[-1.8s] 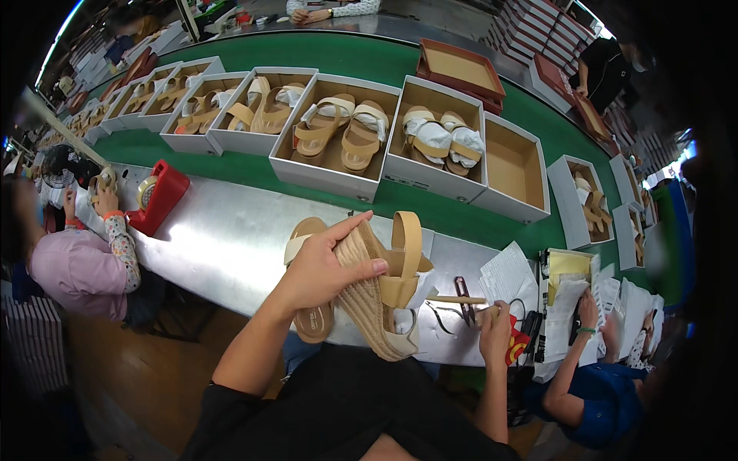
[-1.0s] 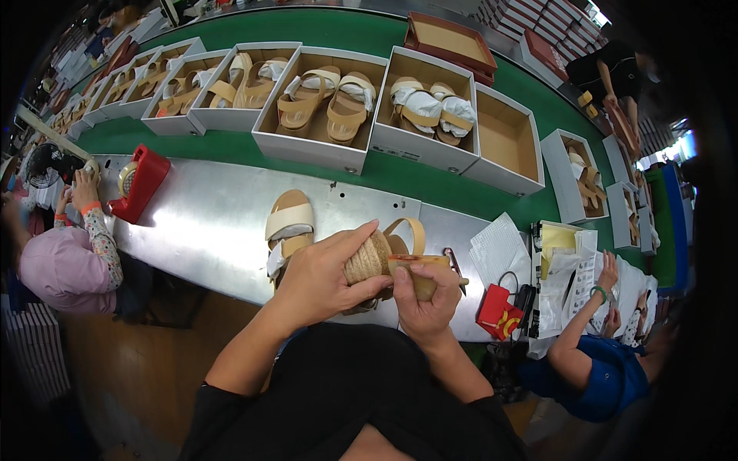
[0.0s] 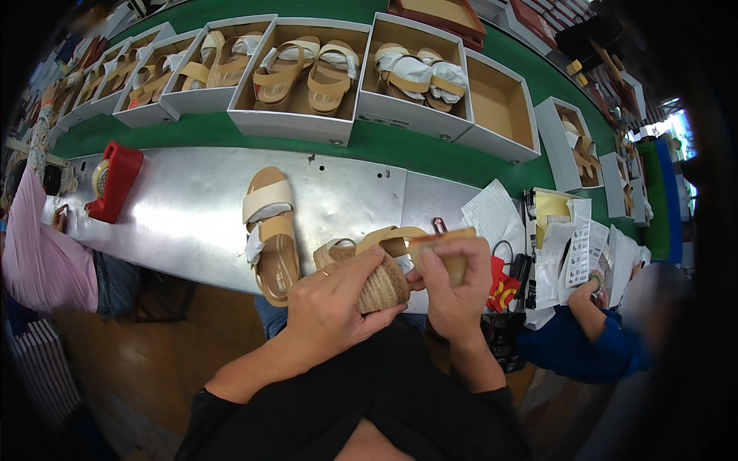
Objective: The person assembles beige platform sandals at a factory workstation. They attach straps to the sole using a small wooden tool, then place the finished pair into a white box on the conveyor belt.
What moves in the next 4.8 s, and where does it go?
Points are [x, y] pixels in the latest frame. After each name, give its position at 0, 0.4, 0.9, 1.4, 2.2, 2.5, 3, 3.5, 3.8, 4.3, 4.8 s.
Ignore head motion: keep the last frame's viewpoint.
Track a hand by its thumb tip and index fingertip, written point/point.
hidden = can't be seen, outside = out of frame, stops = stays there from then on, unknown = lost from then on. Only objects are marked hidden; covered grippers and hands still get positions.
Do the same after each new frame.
beige wedge sandal (right foot): [367, 267] [362, 273] [337, 260] [322, 219] [304, 203] stops
beige wedge sandal with tag (left foot): [271, 235] [271, 235] [271, 235] [271, 235] [233, 228] [241, 212] [231, 277] [247, 250] [265, 255] [282, 276] [243, 214]
tan rubber cleaning block: [443, 254] [424, 251] [400, 261] [419, 257] [469, 235] [463, 217] [309, 244] [325, 222] [318, 244] [324, 236] [461, 232]
pointed wooden stick: hidden hidden [434, 247] [391, 248] [454, 228] [452, 229] stops
left hand: [394, 304]/[383, 250] [393, 316]/[381, 269] [377, 315]/[376, 285] [351, 298]/[321, 270] [251, 263]/[201, 236] [281, 239]/[233, 193] [261, 255]/[239, 195] [286, 274]/[254, 210] [300, 280]/[268, 227] [320, 305]/[290, 256] [246, 266]/[202, 253]
right hand: [414, 256]/[425, 252] [400, 250]/[409, 245] [385, 261]/[392, 259] [404, 255]/[413, 251] [458, 246]/[464, 229] [443, 221]/[453, 210] [278, 256]/[277, 242] [303, 228]/[308, 203] [292, 248]/[296, 230] [301, 242]/[307, 230] [448, 229]/[471, 212]

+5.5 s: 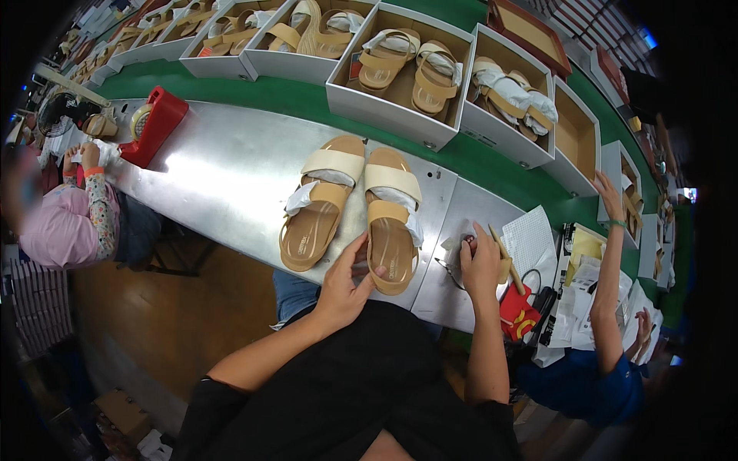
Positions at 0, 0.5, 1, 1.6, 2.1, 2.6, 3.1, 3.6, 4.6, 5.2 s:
beige wedge sandal (right foot): [392, 219] [356, 304] [327, 337] [313, 335] [317, 329] [356, 268] [387, 218] [372, 193] [444, 176] [445, 189]
beige wedge sandal with tag (left foot): [322, 203] [322, 203] [322, 203] [322, 203] [322, 203] [322, 203] [322, 203] [327, 180] [316, 151] [315, 167]
dark red thread snips: [470, 244] [570, 250] [427, 284] [377, 321] [372, 319] [466, 249] [439, 241] stops
left hand: [381, 271]/[367, 234] [365, 256]/[371, 266] [361, 298]/[371, 304] [362, 301]/[374, 305] [362, 299]/[375, 303] [372, 252]/[386, 243] [315, 284]/[314, 289] [311, 202]/[318, 191] [301, 215]/[273, 187] [296, 217]/[267, 209]
right hand: [467, 243]/[474, 226] [573, 280]/[574, 261] [422, 313]/[418, 251] [400, 332]/[397, 294] [400, 330]/[403, 298] [471, 259]/[482, 244] [398, 269]/[419, 231] [386, 222]/[386, 208] [452, 241]/[488, 192] [444, 245]/[494, 216]

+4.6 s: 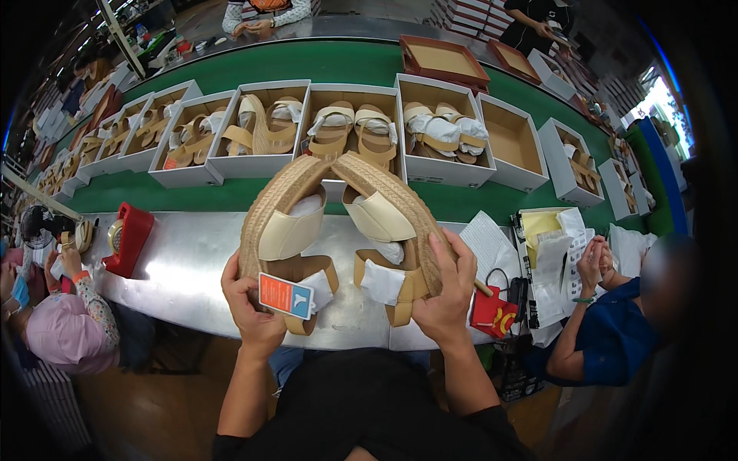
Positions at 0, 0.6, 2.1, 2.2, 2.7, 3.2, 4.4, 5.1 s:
beige wedge sandal (right foot): [390, 236] [404, 244] [373, 281] [371, 263] [366, 238] [355, 280] [379, 280] [379, 280]
beige wedge sandal with tag (left foot): [286, 240] [292, 252] [314, 286] [314, 265] [309, 237] [306, 282] [336, 283] [336, 283]
left hand: [288, 295]/[259, 278] [284, 298]/[260, 298] [280, 307]/[297, 289] [290, 293]/[289, 268] [301, 283]/[275, 249] [306, 338]/[278, 295] [342, 270]/[350, 249] [347, 261]/[349, 236]
right hand: [416, 281]/[431, 234] [411, 286]/[441, 251] [378, 285]/[357, 287] [375, 274]/[351, 277] [348, 273]/[354, 253] [359, 332]/[352, 308] [371, 277]/[365, 262] [355, 260]/[347, 239]

